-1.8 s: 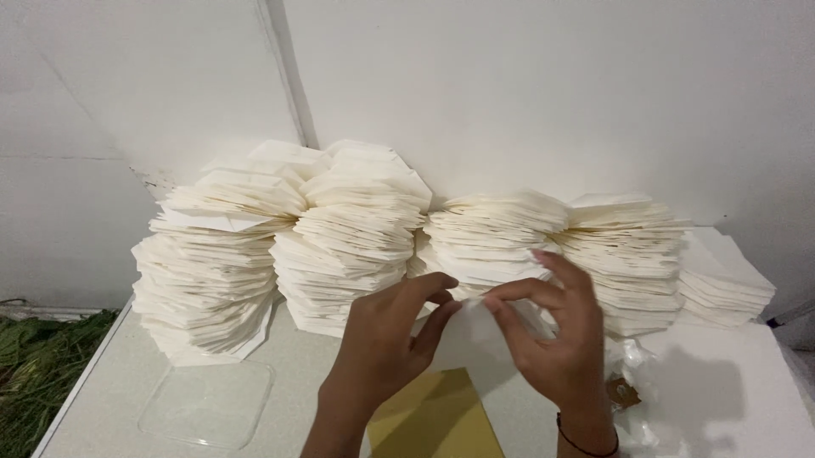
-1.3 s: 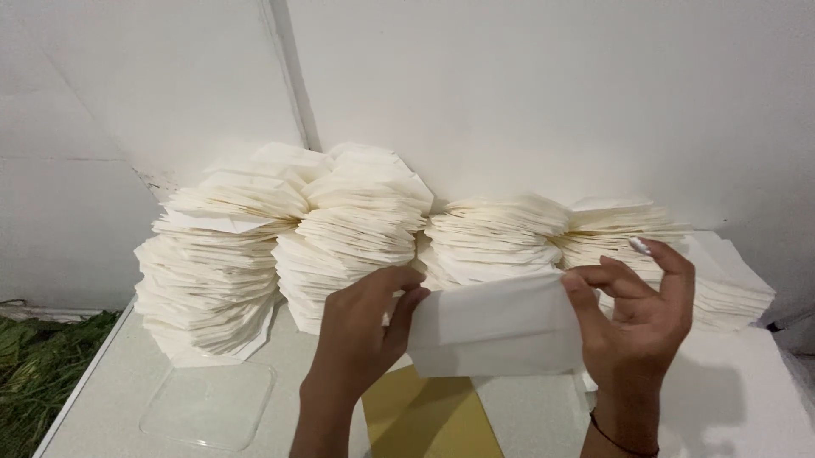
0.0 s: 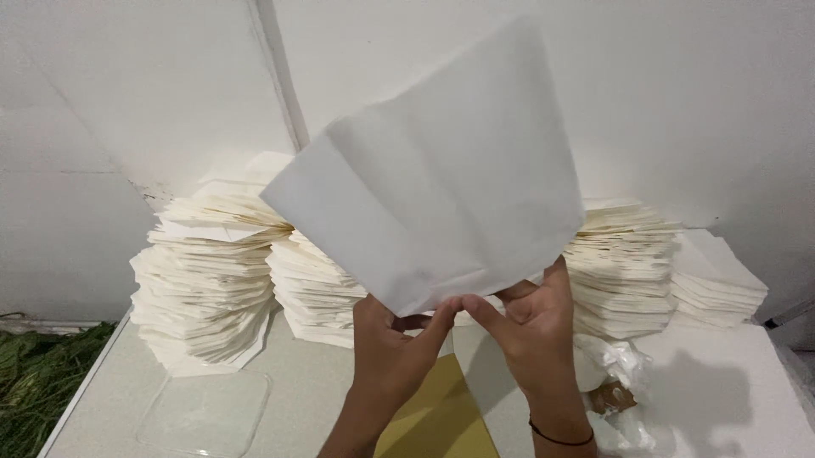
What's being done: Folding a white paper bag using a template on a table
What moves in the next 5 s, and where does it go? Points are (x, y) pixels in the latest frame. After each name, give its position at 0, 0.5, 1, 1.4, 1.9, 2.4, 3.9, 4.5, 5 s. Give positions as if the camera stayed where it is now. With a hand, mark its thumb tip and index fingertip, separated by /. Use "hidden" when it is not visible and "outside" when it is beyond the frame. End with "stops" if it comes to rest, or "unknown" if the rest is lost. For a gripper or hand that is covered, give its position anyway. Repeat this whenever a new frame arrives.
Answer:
white paper bag: (439, 184) (439, 197) (461, 312) (457, 336) (454, 347) (389, 320) (453, 350) (439, 350) (441, 345)
left hand: (460, 299)/(452, 299) (444, 302)/(405, 272) (411, 293)/(419, 290) (444, 310)/(448, 302) (440, 311)/(442, 312) (321, 272)/(323, 273) (418, 301)/(418, 309) (415, 304)/(411, 311) (407, 301)/(409, 309)
right hand: (465, 300)/(517, 233) (555, 265)/(609, 237) (537, 297)/(624, 267) (475, 306)/(530, 265) (468, 315)/(526, 265) (531, 275)/(574, 239) (481, 304)/(536, 252) (471, 306)/(476, 289) (466, 310)/(507, 262)

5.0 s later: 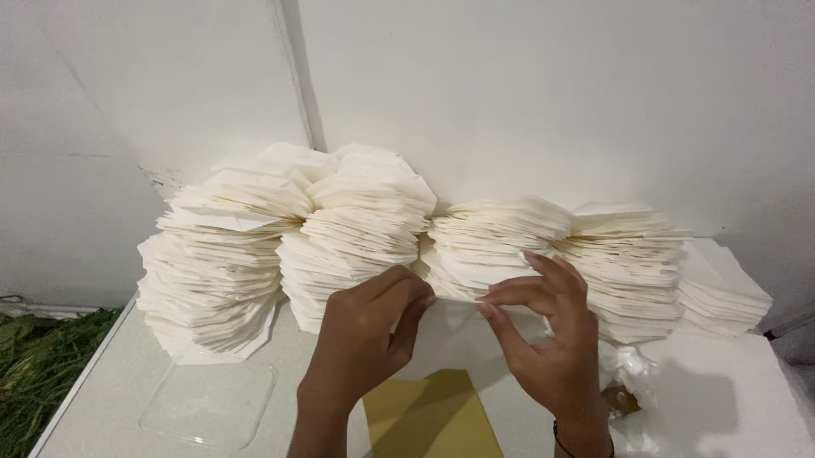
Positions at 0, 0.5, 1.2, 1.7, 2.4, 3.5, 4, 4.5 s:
white paper bag: (456, 338) (465, 338) (460, 333) (476, 338) (529, 319) (451, 184) (462, 185) (479, 221)
left hand: (423, 294)/(425, 302) (438, 298)/(436, 304) (434, 298)/(437, 302) (447, 301)/(440, 306) (384, 263)/(378, 273) (476, 294)/(462, 287) (487, 309)/(474, 309) (440, 315)/(431, 292)
right hand: (481, 305)/(525, 259) (490, 299)/(549, 257) (481, 302)/(533, 248) (506, 297)/(556, 267) (621, 277)/(696, 255) (477, 299)/(529, 234) (537, 278)/(576, 232) (602, 262)/(666, 248)

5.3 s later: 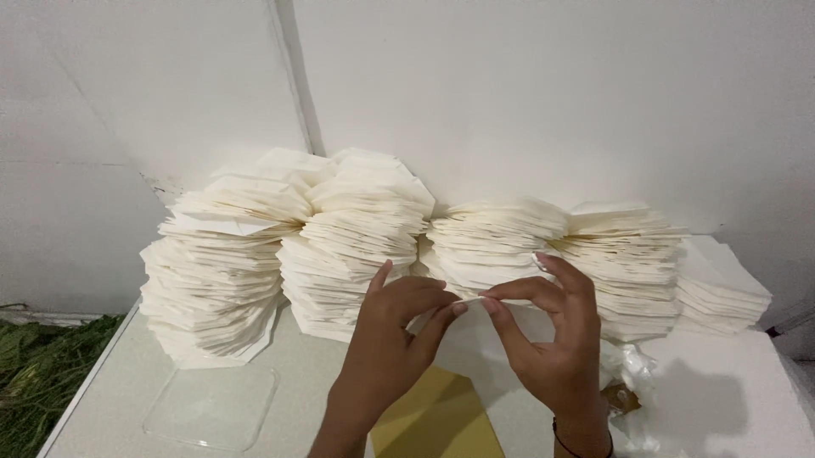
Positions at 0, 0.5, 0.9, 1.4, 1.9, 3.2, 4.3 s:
white paper bag: (471, 337) (463, 344) (430, 310) (455, 319) (464, 334) (465, 336) (457, 341)
left hand: (460, 310)/(458, 309) (452, 303)/(457, 310) (365, 272)/(373, 277) (427, 294)/(438, 292) (438, 291)/(441, 292) (438, 293)/(432, 299) (445, 301)/(448, 306)
right hand: (487, 303)/(535, 255) (470, 308)/(517, 255) (531, 287)/(589, 243) (486, 303)/(488, 280) (494, 296)/(551, 256) (499, 289)/(507, 286) (469, 308)/(505, 260)

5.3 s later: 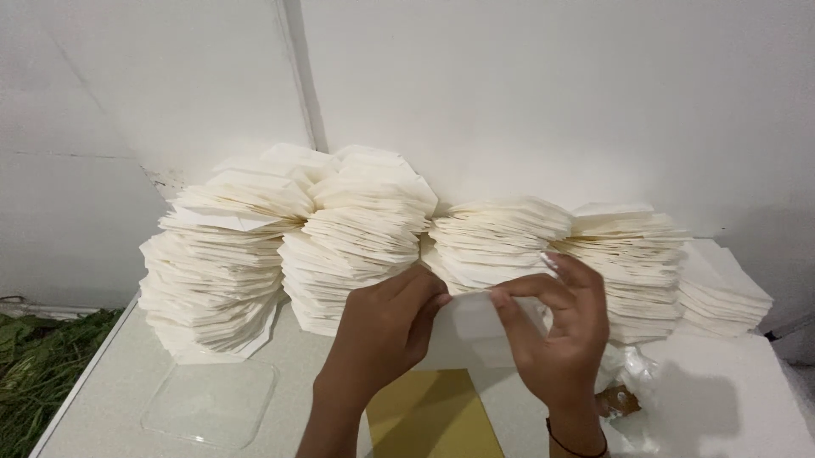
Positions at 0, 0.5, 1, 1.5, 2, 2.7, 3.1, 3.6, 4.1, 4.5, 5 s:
white paper bag: (469, 333) (491, 325) (545, 249) (466, 197) (438, 189) (461, 204) (451, 199) (462, 261) (460, 317) (468, 331) (456, 318)
left hand: (441, 294)/(436, 303) (407, 283)/(399, 290) (400, 295)/(403, 288) (494, 305)/(481, 303) (488, 291)/(463, 271) (479, 311)/(455, 289) (452, 311)/(431, 288) (444, 292)/(431, 249) (462, 320)/(451, 291) (469, 317)/(466, 317) (429, 294)/(427, 302)
right hand: (494, 293)/(545, 259) (560, 278)/(624, 252) (656, 264)/(687, 268) (560, 277)/(607, 244) (486, 292)/(537, 234) (554, 260)/(584, 222) (606, 251)/(660, 237) (491, 315)/(524, 286) (489, 317)/(527, 275) (474, 318)/(510, 273) (493, 303)/(542, 259)

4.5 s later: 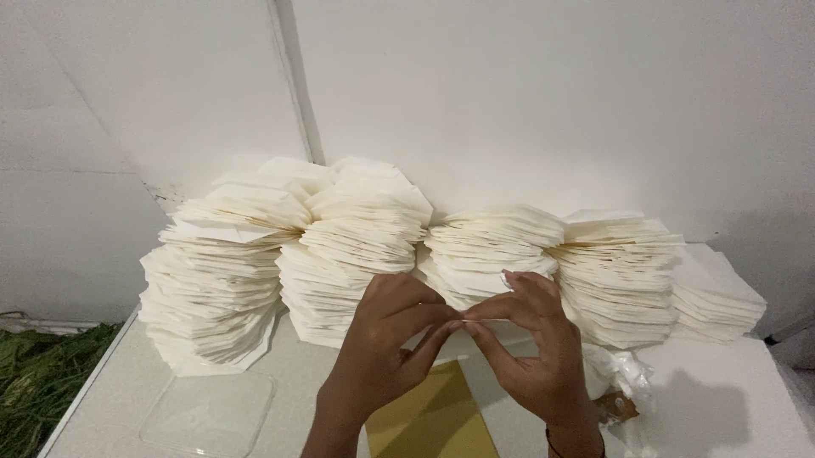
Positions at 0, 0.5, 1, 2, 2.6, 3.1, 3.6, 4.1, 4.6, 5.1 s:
white paper bag: (461, 336) (449, 324) (441, 321) (439, 320) (460, 346) (463, 346) (460, 344) (453, 347) (413, 316) (459, 337)
left hand: (461, 322)/(458, 322) (422, 300)/(421, 308) (415, 301)/(411, 303) (393, 303)/(402, 307) (445, 319)/(451, 328) (452, 318)/(440, 321) (433, 311)/(432, 316) (436, 310)/(435, 318) (352, 274)/(355, 281) (446, 305)/(449, 303)
right hand: (467, 323)/(500, 278) (486, 309)/(530, 264) (472, 318)/(529, 259) (494, 304)/(534, 258) (463, 328)/(480, 282) (474, 325)/(497, 280) (480, 318)/(510, 273) (463, 316)/(496, 274) (506, 287)/(534, 253) (469, 311)/(510, 272)

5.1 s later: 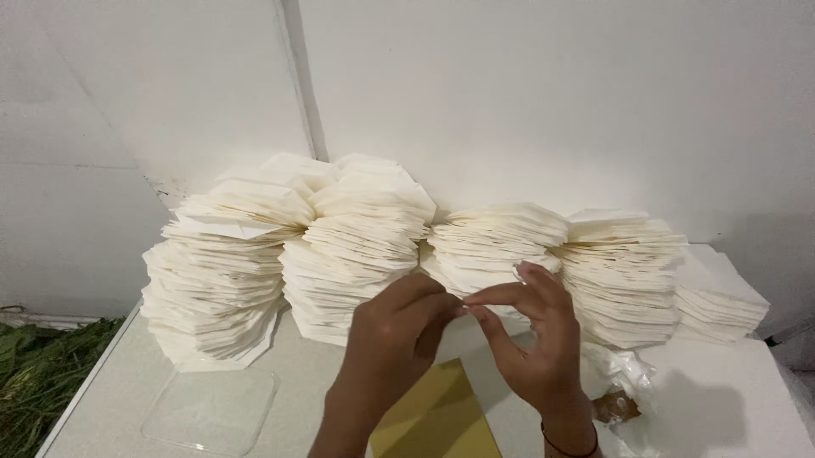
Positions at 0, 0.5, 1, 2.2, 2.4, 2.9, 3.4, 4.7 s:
white paper bag: (463, 336) (466, 340) (463, 336) (462, 324) (461, 324) (466, 329) (465, 318) (518, 313)
left hand: (451, 303)/(454, 301) (453, 302)/(449, 307) (433, 295)/(432, 303) (431, 292)/(428, 301) (424, 290)/(420, 299) (454, 298)/(454, 310) (433, 289)/(431, 299) (395, 274)/(404, 285)
right hand: (474, 309)/(516, 270) (481, 309)/(526, 265) (494, 305)/(544, 262) (494, 301)/(554, 255) (495, 300)/(555, 257) (473, 309)/(514, 264) (501, 299)/(558, 260) (619, 281)/(693, 259)

